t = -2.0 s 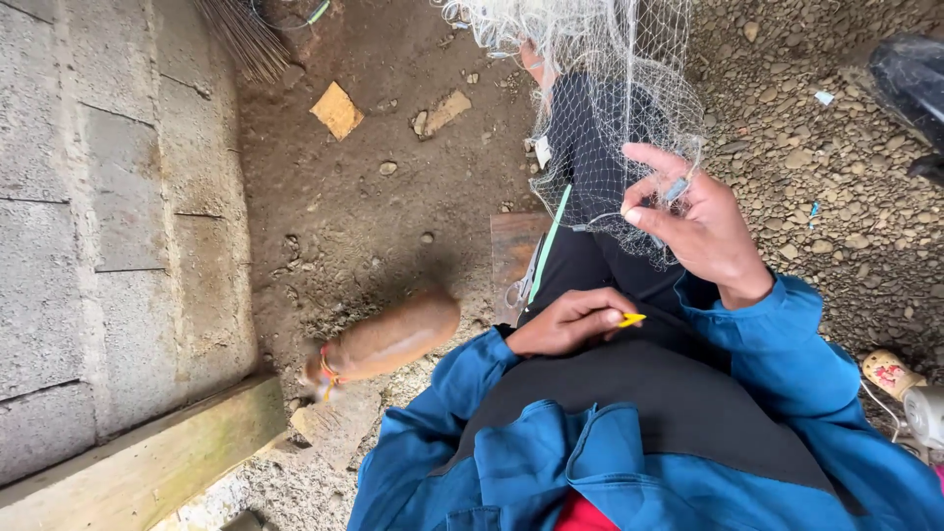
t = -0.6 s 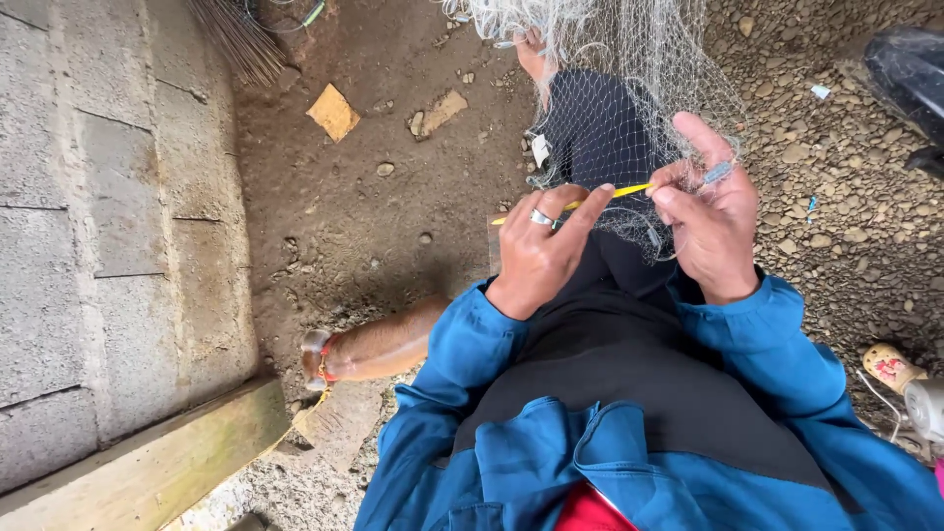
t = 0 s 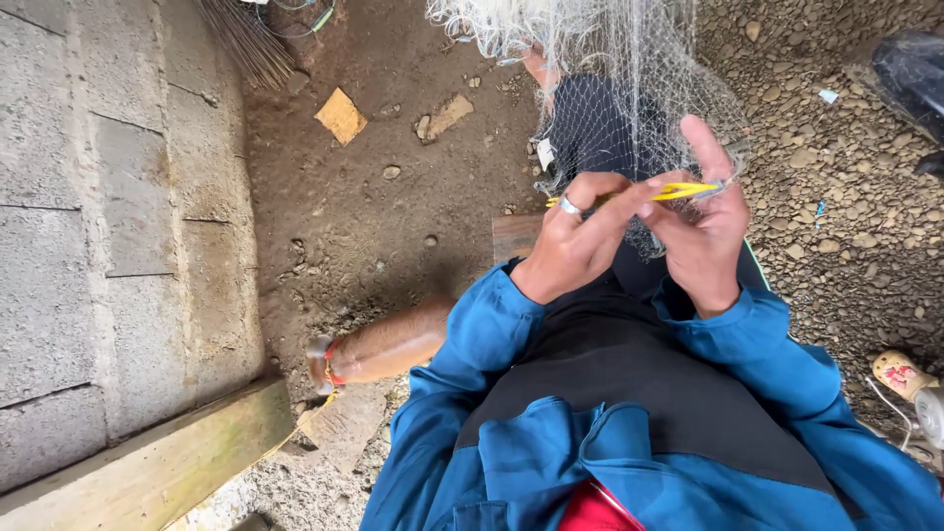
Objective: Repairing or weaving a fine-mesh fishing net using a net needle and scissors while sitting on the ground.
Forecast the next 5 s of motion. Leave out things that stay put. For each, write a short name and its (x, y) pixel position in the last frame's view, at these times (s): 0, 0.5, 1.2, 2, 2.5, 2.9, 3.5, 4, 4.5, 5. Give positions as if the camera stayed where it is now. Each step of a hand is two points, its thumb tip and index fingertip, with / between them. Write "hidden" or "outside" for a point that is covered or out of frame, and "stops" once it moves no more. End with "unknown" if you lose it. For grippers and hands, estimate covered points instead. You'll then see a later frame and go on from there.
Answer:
yellow net needle: (634, 195) (573, 204) (571, 192) (644, 306) (651, 341) (662, 345) (635, 309) (619, 322) (629, 327) (684, 178)
white fine-mesh fishing net: (637, 96) (642, 99) (639, 99) (633, 103) (632, 104) (629, 103) (642, 99) (679, 104) (692, 105) (708, 92)
left hand: (631, 206)/(656, 188) (568, 215)/(593, 201) (598, 199)/(614, 188) (661, 335)/(678, 331) (647, 343)/(672, 343) (660, 350)/(682, 352) (630, 310)/(648, 306) (614, 327)/(630, 318) (622, 325)/(641, 319) (672, 191)/(695, 161)
right hand: (638, 205)/(697, 127) (657, 199)/(685, 117) (658, 201)/(677, 124) (647, 199)/(677, 121) (650, 206)/(670, 134) (639, 211)/(663, 144) (698, 174)/(699, 160) (773, 148)/(782, 143) (815, 136)/(823, 130) (828, 158)/(839, 151)

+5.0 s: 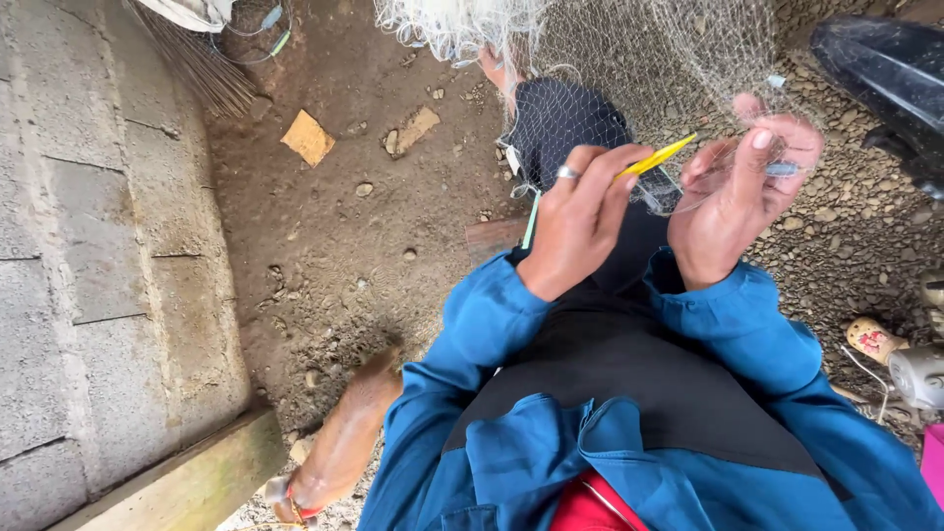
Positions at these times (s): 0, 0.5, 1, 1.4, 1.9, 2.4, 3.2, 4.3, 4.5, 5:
yellow net needle: (634, 168) (663, 163) (770, 321) (780, 362) (781, 369) (783, 377) (773, 380) (577, 180) (582, 176) (628, 165)
white fine-mesh fishing net: (646, 86) (633, 85) (624, 94) (624, 97) (628, 97) (614, 100) (608, 98) (610, 97) (612, 95) (615, 82)
left hand: (625, 182)/(641, 151) (642, 185)/(660, 159) (786, 344)/(798, 346) (811, 371)/(839, 383) (787, 378)/(836, 391) (778, 390)/(823, 386) (768, 391)/(812, 390) (586, 197)/(608, 169) (592, 188)/(616, 165) (637, 186)/(652, 161)
right hand: (761, 137)/(771, 129) (727, 151)/(735, 142) (722, 139)/(733, 133) (723, 138)/(731, 128) (725, 142)/(734, 131) (681, 190)/(700, 140) (666, 188)/(682, 129) (662, 180)/(687, 87) (662, 180)/(704, 82) (648, 177)/(725, 86)

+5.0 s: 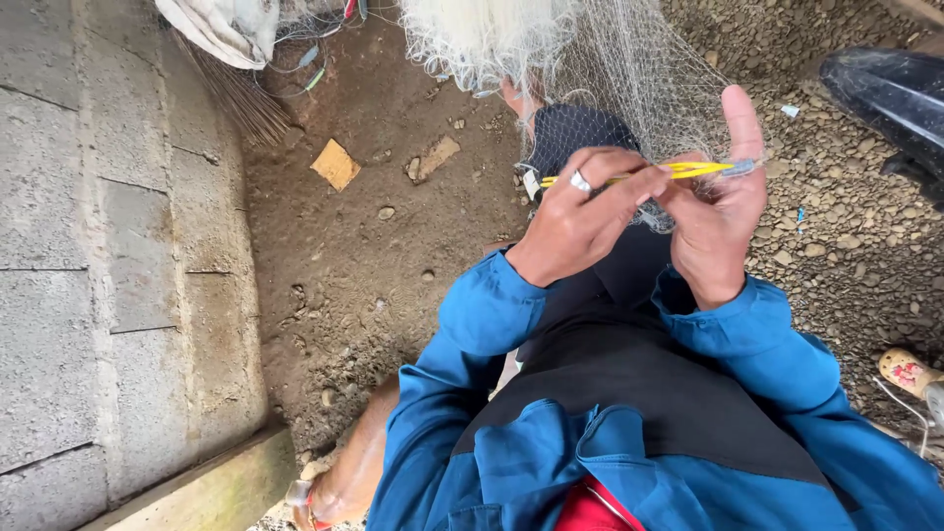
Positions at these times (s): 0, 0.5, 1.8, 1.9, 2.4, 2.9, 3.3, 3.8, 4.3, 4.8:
yellow net needle: (637, 174) (661, 170) (633, 322) (631, 333) (674, 349) (588, 201) (570, 210) (598, 196) (598, 184) (606, 165)
white fine-mesh fishing net: (625, 97) (614, 87) (602, 115) (601, 115) (604, 111) (609, 108) (606, 109) (607, 108) (607, 101) (609, 90)
left hand: (646, 194)/(661, 170) (664, 178)/(672, 166) (660, 346)/(673, 345) (651, 353)/(674, 348) (673, 346)/(699, 351) (583, 217)/(603, 191) (586, 204)/(602, 185) (590, 212)/(604, 183) (615, 191)/(630, 163) (619, 168)/(617, 150)
right hand: (658, 188)/(733, 100) (633, 180)/(691, 95) (638, 186)/(641, 108) (641, 183)/(643, 107) (625, 197)/(639, 117) (639, 187)/(657, 108) (638, 188)/(657, 107) (646, 183)/(658, 103) (637, 171)/(711, 95) (623, 181)/(700, 106)

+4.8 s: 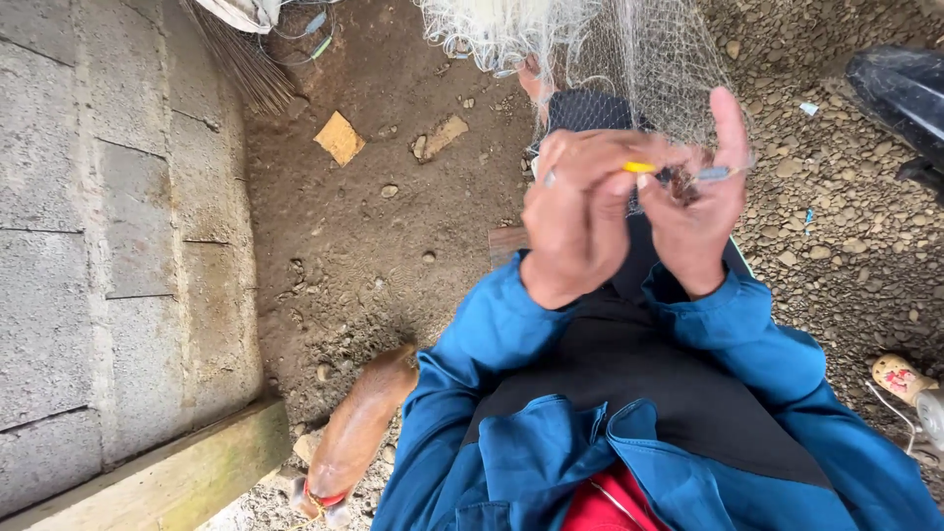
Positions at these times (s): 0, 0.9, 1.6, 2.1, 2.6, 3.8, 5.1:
yellow net needle: (631, 167) (580, 193) (668, 352) (667, 344) (678, 345) (611, 241) (584, 157)
white fine-mesh fishing net: (631, 86) (627, 102) (628, 106) (631, 108) (637, 107) (644, 104) (650, 82)
left hand: (644, 170)/(644, 151) (621, 209)/(642, 200) (665, 353)/(681, 347) (663, 345)/(683, 350) (672, 342)/(695, 348) (613, 247)/(619, 228) (617, 149)/(639, 165)
right hand: (640, 181)/(725, 107) (662, 185)/(675, 102) (652, 193)/(670, 106) (652, 207)/(684, 112) (653, 202)/(692, 127) (724, 162)/(731, 153) (712, 174)/(711, 170)

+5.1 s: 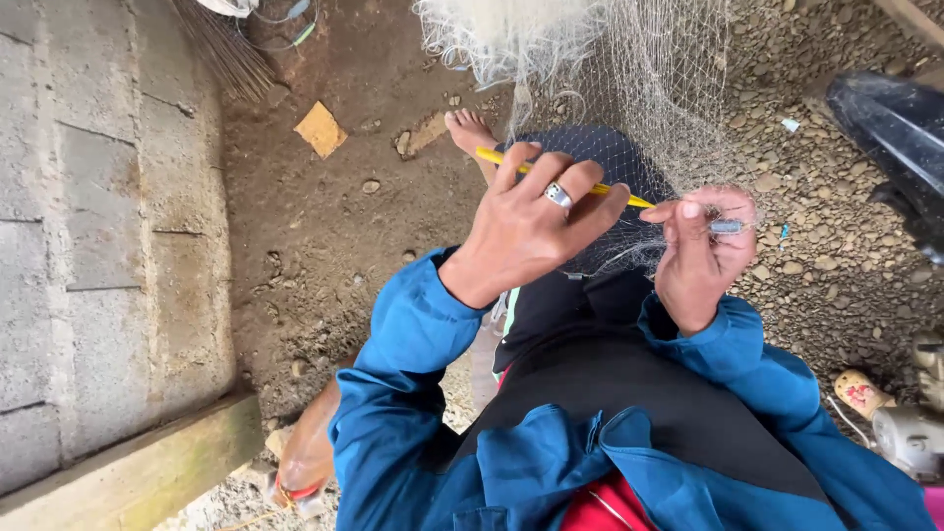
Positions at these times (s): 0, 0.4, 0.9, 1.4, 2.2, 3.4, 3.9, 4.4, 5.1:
yellow net needle: (566, 178) (564, 187) (577, 299) (550, 195) (567, 193) (639, 318) (627, 342) (573, 257) (566, 286)
white fine-mesh fishing net: (634, 106) (602, 107) (598, 105) (605, 104) (615, 100) (615, 104) (617, 105) (623, 109) (623, 133)
left hand: (599, 173)/(619, 190) (592, 198)/(613, 201) (576, 300)/(603, 298) (590, 192)/(608, 196) (593, 188)/(609, 173) (670, 347)/(674, 347) (625, 343)/(645, 336) (581, 262)/(598, 252) (615, 294)/(616, 255)
right hand: (689, 199)/(689, 196) (651, 195)/(648, 190) (642, 177)/(636, 175) (668, 166)/(667, 163) (675, 164)/(672, 163) (680, 167)/(678, 172) (684, 175)/(684, 178) (718, 166)/(717, 162) (755, 192)/(761, 188)

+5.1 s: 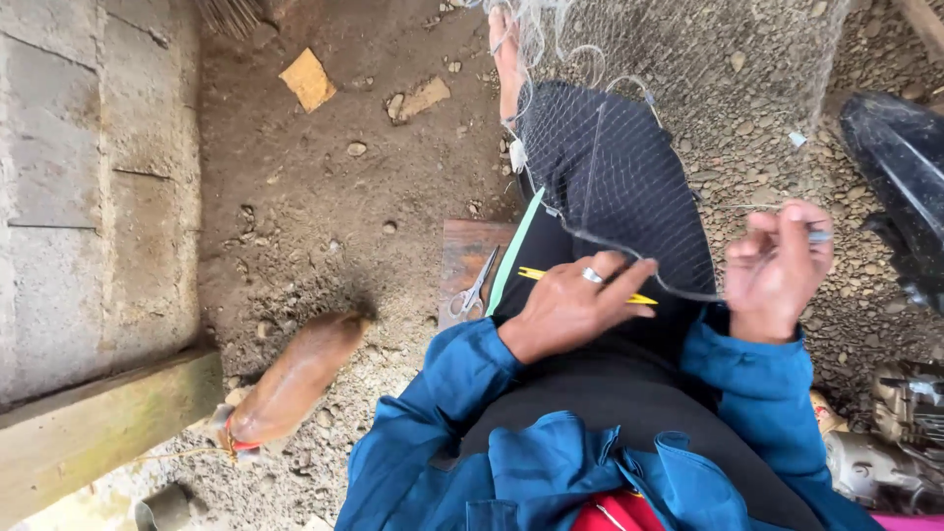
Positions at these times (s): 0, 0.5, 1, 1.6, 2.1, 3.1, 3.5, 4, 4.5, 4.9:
yellow net needle: (587, 286) (692, 299) (761, 276) (833, 205) (798, 132) (809, 114) (823, 120) (826, 118) (835, 120) (837, 124)
white fine-mesh fishing net: (656, 125) (660, 115) (610, 135) (617, 132) (635, 133) (652, 101) (654, 89) (652, 77) stops
metal scissors: (474, 288) (474, 288) (474, 288) (477, 269) (486, 280) (489, 292) (617, 233) (682, 184) (704, 161) (710, 158)
left hand: (637, 301)/(647, 262) (727, 305)/(740, 289) (766, 283)/(779, 275) (476, 295)/(471, 289) (482, 307)/(478, 289) (476, 311)/(476, 311) (595, 290)/(599, 267) (644, 243)/(644, 222) (659, 226)/(660, 202) (672, 224)/(668, 205)
right hand: (792, 211)/(800, 208) (782, 209)/(775, 204) (736, 294)/(776, 219) (906, 210)/(892, 162) (745, 126)/(765, 86) (750, 104)/(757, 100) (760, 118)/(768, 116) (762, 117)/(768, 114) (771, 115)/(776, 114) (770, 118)/(777, 115)

